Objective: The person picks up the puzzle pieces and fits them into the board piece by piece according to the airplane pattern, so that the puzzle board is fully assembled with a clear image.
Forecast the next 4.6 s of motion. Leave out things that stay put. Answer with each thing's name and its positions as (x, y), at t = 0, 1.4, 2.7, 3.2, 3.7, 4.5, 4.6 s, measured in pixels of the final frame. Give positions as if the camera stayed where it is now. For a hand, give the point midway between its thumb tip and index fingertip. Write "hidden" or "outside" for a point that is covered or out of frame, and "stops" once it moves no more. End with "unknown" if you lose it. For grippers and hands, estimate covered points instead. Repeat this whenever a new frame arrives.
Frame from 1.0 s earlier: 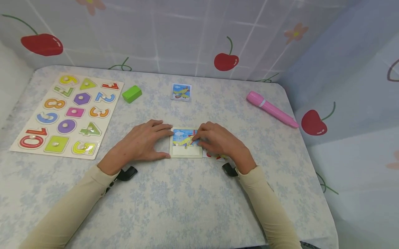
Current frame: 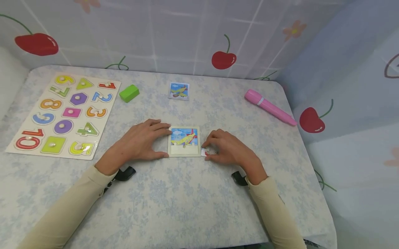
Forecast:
white puzzle piece with red airplane nose: (205, 152) (187, 146) (175, 150) stops
right hand: (207, 154) (188, 148) (176, 151) (177, 151) (186, 146) (205, 144) (208, 143)

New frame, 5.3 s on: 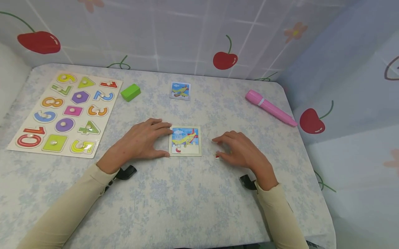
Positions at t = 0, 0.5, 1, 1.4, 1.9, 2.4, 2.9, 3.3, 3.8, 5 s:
yellow and red airplane body puzzle piece: (218, 156) (222, 155) (221, 155) (215, 151) (205, 146) (195, 144) (185, 147) stops
right hand: (217, 149) (220, 154) (221, 155) (217, 153) (207, 148) (196, 146) (189, 148) (187, 149) (187, 151) (198, 146)

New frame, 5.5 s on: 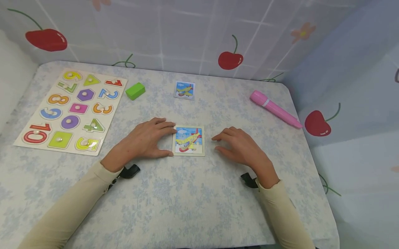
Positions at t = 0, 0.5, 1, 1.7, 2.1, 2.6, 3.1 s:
white puzzle piece with yellow wing tip: hidden hidden (238, 155) (238, 155) (231, 151) (214, 147) hidden
right hand: (217, 146) (230, 148) (240, 155) (239, 158) (232, 154) (216, 149) unknown

